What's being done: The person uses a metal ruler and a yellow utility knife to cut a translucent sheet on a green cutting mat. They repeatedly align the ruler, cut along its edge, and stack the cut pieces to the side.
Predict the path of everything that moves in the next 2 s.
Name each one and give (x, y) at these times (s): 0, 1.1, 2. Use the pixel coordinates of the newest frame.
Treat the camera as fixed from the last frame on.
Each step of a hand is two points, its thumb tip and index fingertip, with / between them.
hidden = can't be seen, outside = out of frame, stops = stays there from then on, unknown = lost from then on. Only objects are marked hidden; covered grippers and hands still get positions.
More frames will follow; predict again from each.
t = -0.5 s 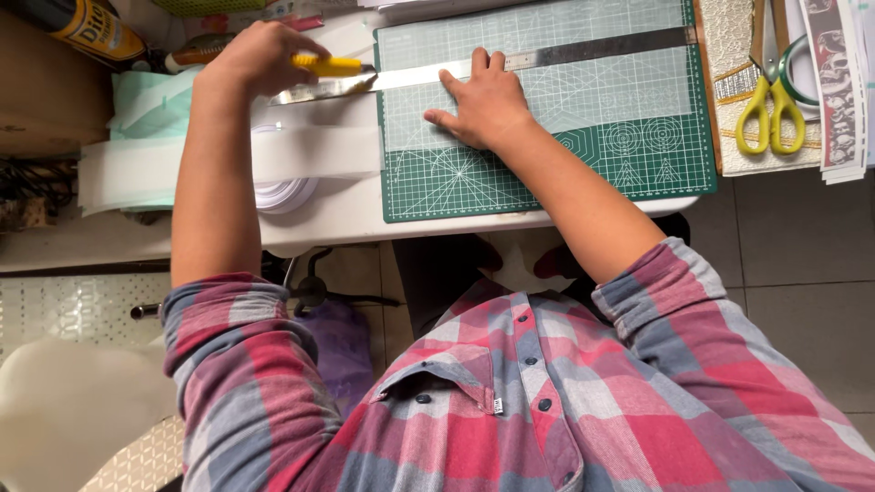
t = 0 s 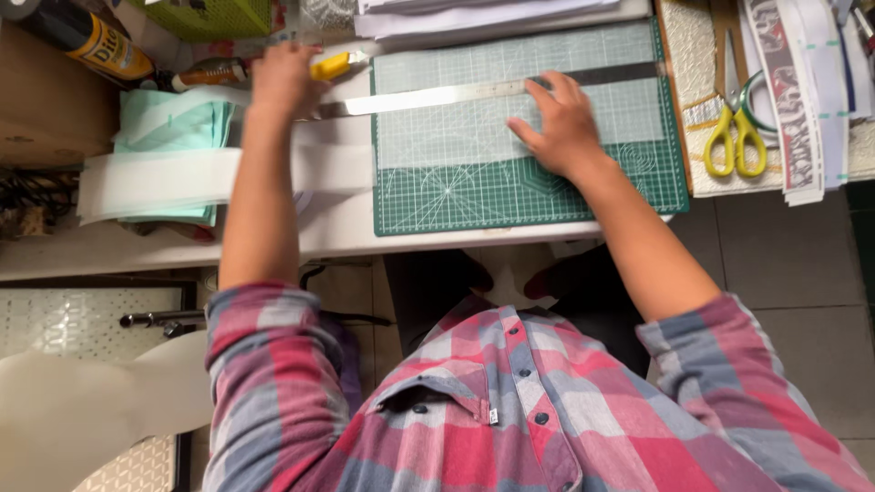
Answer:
translucent sheet piece: (509, 56) (543, 49) (524, 58)
left hand: (340, 85)/(327, 49) outside/(447, 11) (532, 103)/(512, 56)
right hand: (508, 123)/(528, 83) (526, 127)/(551, 89) (528, 130)/(549, 90)

